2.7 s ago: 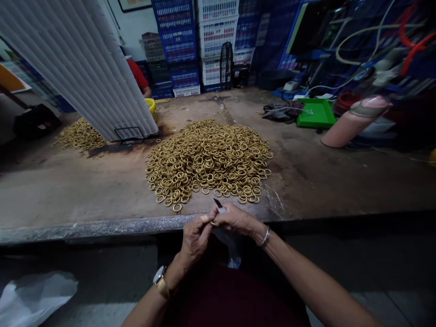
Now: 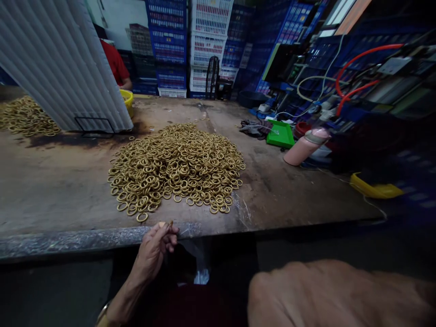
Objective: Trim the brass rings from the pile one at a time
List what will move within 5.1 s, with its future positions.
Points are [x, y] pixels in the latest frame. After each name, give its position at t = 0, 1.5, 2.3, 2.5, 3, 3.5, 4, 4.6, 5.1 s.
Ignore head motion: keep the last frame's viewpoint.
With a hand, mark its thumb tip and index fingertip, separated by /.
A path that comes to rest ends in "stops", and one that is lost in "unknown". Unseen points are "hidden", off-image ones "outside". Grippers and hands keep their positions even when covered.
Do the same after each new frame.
small trimming knife with taped handle: hidden hidden hidden hidden [217, 208] [194, 194] [200, 206] [195, 213] [199, 214]
brass ring: [170, 225] [172, 225] [166, 230] [150, 232] [143, 222] [157, 217] hidden hidden hidden
brass ring: hidden hidden hidden hidden hidden hidden [184, 208] [182, 222] [182, 226]
left hand: [171, 225]/[174, 229] [174, 223]/[177, 230] [168, 224]/[169, 229] [151, 224]/[151, 226] [144, 218]/[144, 217] [160, 204]/[161, 209] [180, 210]/[180, 207] [181, 221]/[183, 224] [176, 224]/[177, 229]

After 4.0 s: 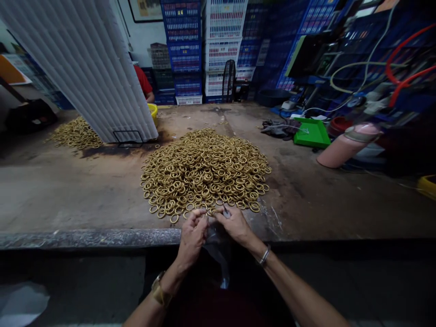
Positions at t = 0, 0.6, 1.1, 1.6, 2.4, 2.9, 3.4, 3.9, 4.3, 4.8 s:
small trimming knife with taped handle: [226, 212] [222, 219] [225, 219] [213, 235] [221, 208] [221, 208] [221, 218] [223, 220] [215, 231] [215, 210]
brass ring: [211, 213] [210, 227] [209, 231] [204, 232] [204, 236] [197, 238] hidden hidden hidden hidden
brass ring: hidden hidden hidden hidden hidden [214, 212] [209, 221] [211, 224] [207, 229] [202, 235]
left hand: [207, 215]/[207, 212] [209, 226]/[211, 229] [205, 228]/[205, 233] [205, 228]/[205, 233] [204, 230]/[206, 237] [199, 221]/[200, 228] [209, 221]/[209, 226] [208, 223]/[208, 230] [208, 226]/[207, 232] [202, 227]/[204, 233]
right hand: [215, 213]/[213, 217] [209, 219]/[213, 227] [213, 222]/[212, 228] [217, 238]/[209, 238] [218, 210]/[218, 205] [217, 210]/[217, 208] [211, 217]/[212, 222] [215, 219]/[214, 225] [217, 233]/[210, 232] [214, 211]/[216, 208]

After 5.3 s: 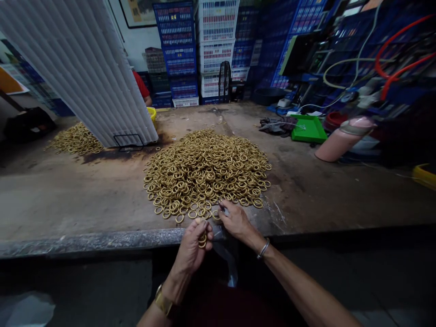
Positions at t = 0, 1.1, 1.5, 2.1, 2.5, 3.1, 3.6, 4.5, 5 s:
small trimming knife with taped handle: [224, 210] [226, 219] [226, 214] [221, 226] [218, 208] [212, 201] [217, 219] [221, 218] [223, 222]
brass ring: [216, 216] [212, 223] [214, 224] [213, 227] [206, 234] hidden hidden hidden hidden
left hand: [206, 221]/[206, 224] [214, 224]/[215, 229] [212, 225]/[212, 231] [214, 229]/[214, 236] [206, 226]/[208, 235] [199, 224]/[202, 227] [207, 219]/[208, 225] [209, 223]/[211, 231] [208, 222]/[210, 229]
right hand: [221, 212]/[219, 211] [212, 220]/[217, 225] [215, 217]/[215, 225] [221, 230]/[216, 231] [215, 209]/[214, 208] [214, 206]/[214, 203] [216, 220]/[215, 218] [211, 217]/[214, 225] [217, 222]/[215, 225]

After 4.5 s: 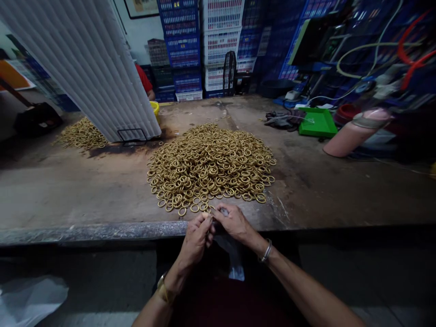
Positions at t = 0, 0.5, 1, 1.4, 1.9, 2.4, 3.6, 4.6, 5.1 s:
small trimming knife with taped handle: [223, 212] [225, 216] [221, 213] [214, 205] [224, 196] [224, 212] [219, 221] [223, 212] [213, 207]
brass ring: [211, 213] [213, 216] [215, 220] [203, 226] hidden hidden hidden hidden hidden
brass ring: hidden hidden hidden hidden hidden [212, 213] [210, 218] [215, 225] [196, 226]
left hand: [211, 216]/[213, 224] [210, 216]/[212, 222] [214, 221]/[214, 229] [201, 219]/[204, 225] [202, 216]/[203, 218] [209, 211]/[211, 216] [209, 214]/[210, 222] [210, 224]/[211, 233] [195, 218]/[197, 218]
right hand: [213, 211]/[216, 218] [219, 215]/[217, 219] [223, 219]/[218, 216] [213, 208]/[213, 205] [224, 200]/[222, 197] [217, 211]/[216, 211] [218, 222]/[216, 226] [223, 216]/[219, 215] [212, 212]/[211, 207]

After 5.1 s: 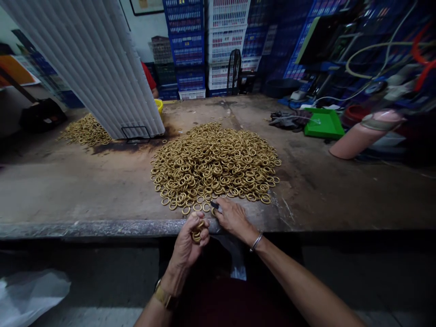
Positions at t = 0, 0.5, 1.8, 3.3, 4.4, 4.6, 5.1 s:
small trimming knife with taped handle: [217, 206] [227, 205] [221, 221] [209, 203] [223, 212] [222, 213] [216, 220]
brass ring: [206, 207] [206, 207] [206, 207] [207, 207] [211, 218] stops
left hand: [200, 217]/[202, 217] [207, 214]/[207, 215] [213, 217]/[214, 223] unknown
right hand: [216, 211]/[215, 206] [218, 208]/[219, 209] [219, 222]/[216, 225] [213, 207]/[213, 203] [213, 211]/[215, 217] [213, 212]/[214, 218] [218, 223]/[214, 226]

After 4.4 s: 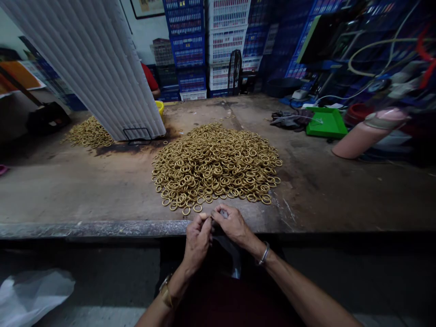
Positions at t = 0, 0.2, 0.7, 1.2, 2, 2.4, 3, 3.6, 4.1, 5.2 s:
small trimming knife with taped handle: [223, 213] [222, 214] [217, 221] [215, 206] [204, 196] [213, 199] [217, 197] [212, 210] [203, 207] [220, 201]
brass ring: [211, 219] [211, 219] [208, 220] [206, 223] [183, 226] hidden hidden hidden hidden hidden
brass ring: hidden hidden hidden hidden hidden [204, 200] [205, 204] [202, 208] [169, 221] hidden
brass ring: hidden hidden hidden hidden hidden hidden hidden hidden [197, 209] [207, 208]
left hand: [211, 219]/[214, 221] [210, 218]/[213, 223] [209, 217]/[210, 222] [205, 225]/[207, 230] [189, 209]/[193, 212] [201, 202]/[204, 206] [202, 203]/[205, 211] [203, 204]/[203, 213] [170, 206]/[174, 208] [206, 209]/[210, 211]
right hand: [213, 212]/[215, 218] [213, 213]/[214, 219] [218, 224]/[214, 227] [217, 211]/[212, 206] [206, 199]/[205, 198] [208, 197]/[207, 199] [206, 198]/[208, 205] [214, 212]/[209, 212] [200, 211]/[201, 206] [208, 203]/[211, 207]

